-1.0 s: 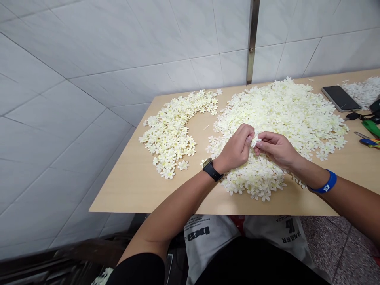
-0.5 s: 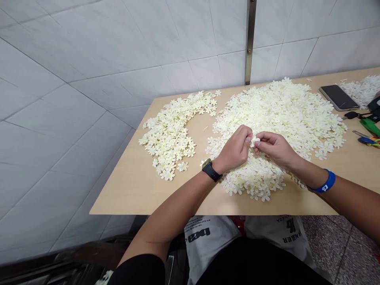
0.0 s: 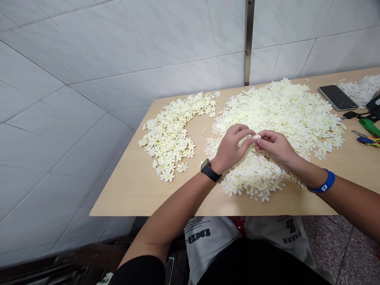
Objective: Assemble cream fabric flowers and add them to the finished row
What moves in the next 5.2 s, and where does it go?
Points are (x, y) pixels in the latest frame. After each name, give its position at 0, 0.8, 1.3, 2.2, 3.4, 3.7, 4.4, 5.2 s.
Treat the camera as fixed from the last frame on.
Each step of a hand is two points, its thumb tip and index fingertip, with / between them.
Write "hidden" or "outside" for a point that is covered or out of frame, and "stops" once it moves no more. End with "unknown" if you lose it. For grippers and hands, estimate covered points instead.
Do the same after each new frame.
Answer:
left hand: (254, 138)/(255, 138) (250, 136)/(252, 140) (249, 138)/(251, 137) (251, 137)/(254, 137) (256, 140)/(254, 141) (250, 135)/(246, 142) (254, 138)/(255, 138) (260, 141)/(258, 140)
right hand: (253, 140)/(255, 141) (253, 141)/(256, 140) (256, 137)/(260, 138) (257, 136)/(265, 132) (257, 137)/(260, 143) (253, 140)/(255, 143) (255, 138)/(258, 143) (257, 136)/(264, 145)

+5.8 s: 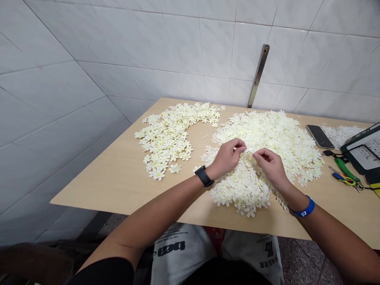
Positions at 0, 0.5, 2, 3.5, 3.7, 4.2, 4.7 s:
left hand: (244, 148)/(245, 152) (241, 142)/(240, 142) (252, 154)/(250, 155) (250, 151)/(240, 160) (251, 150)/(238, 160) (253, 152)/(247, 157) (249, 153)/(249, 152)
right hand: (253, 154)/(254, 159) (254, 154)/(257, 158) (254, 155)/(254, 158) (253, 156)/(253, 155) (252, 157)/(254, 147) (255, 155)/(255, 151) (259, 150)/(265, 164)

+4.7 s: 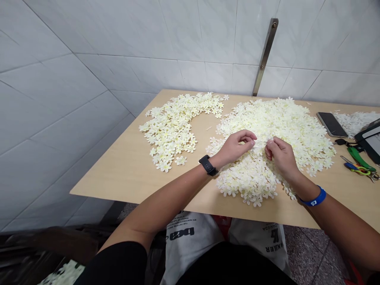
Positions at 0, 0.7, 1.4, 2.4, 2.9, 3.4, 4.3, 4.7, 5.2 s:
thick cream fabric flower: hidden hidden hidden hidden hidden (228, 251) (316, 98) (300, 102) (296, 99)
left hand: (255, 143)/(255, 142) (227, 126)/(233, 122) (217, 125)/(219, 120) (209, 111)/(211, 116) (224, 106)/(231, 117) (238, 251)/(240, 265) (322, 97)/(307, 109) (301, 106)/(300, 117) (313, 109)/(295, 115)
right hand: (266, 140)/(272, 154) (266, 140)/(276, 151) (269, 142)/(268, 153) (267, 146)/(267, 157) (265, 148)/(265, 158) (251, 207)/(244, 206) (327, 96)/(306, 122) (304, 101)/(299, 120) (299, 104)/(311, 123)

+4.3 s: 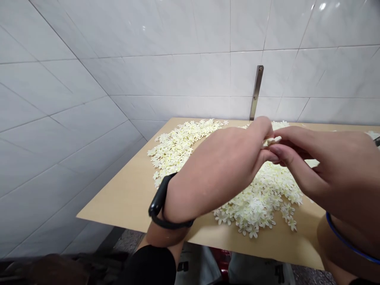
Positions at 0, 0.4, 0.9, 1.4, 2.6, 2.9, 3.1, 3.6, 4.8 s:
thick cream fabric flower: (271, 142) (267, 140) (262, 139) (263, 132) (267, 113) (262, 128) (262, 123) (260, 123) (260, 129)
left hand: (274, 142)/(267, 149) (265, 145)/(269, 152) (271, 149)/(263, 152) (263, 133)/(269, 137) (266, 114)/(269, 117) (266, 133)/(259, 136) (266, 131)/(259, 138) (270, 128)/(261, 133) (263, 132)/(248, 147)
right hand: (274, 144)/(271, 158) (271, 139)/(272, 153) (265, 143)/(278, 157) (272, 130)/(267, 138) (268, 116)/(265, 123) (272, 128)/(264, 136) (267, 129)/(266, 137) (266, 126)/(266, 137) (264, 130)/(265, 141)

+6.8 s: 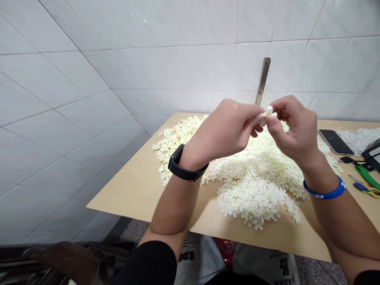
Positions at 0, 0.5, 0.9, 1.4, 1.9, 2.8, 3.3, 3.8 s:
thick cream fabric flower: (268, 113) (260, 117) (263, 113) (266, 116) (264, 113) (266, 114) (247, 89) (255, 97)
left hand: (269, 120)/(257, 137) (266, 124)/(250, 137) (258, 119)/(254, 133) (268, 119)/(263, 136) (260, 120)/(261, 132) (262, 118)/(267, 127) (255, 90)/(255, 100) (263, 102)/(261, 106)
right hand: (268, 118)/(265, 121) (265, 118)/(262, 130) (266, 116)/(263, 125) (276, 116)/(269, 125) (268, 118)/(265, 125) (267, 120)/(262, 120) unknown

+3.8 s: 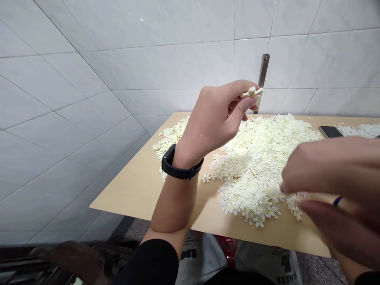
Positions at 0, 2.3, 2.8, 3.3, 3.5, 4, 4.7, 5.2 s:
thick cream fabric flower: (252, 93) (294, 97) (278, 104) (266, 116) (265, 114) (264, 106) (262, 116) (263, 115)

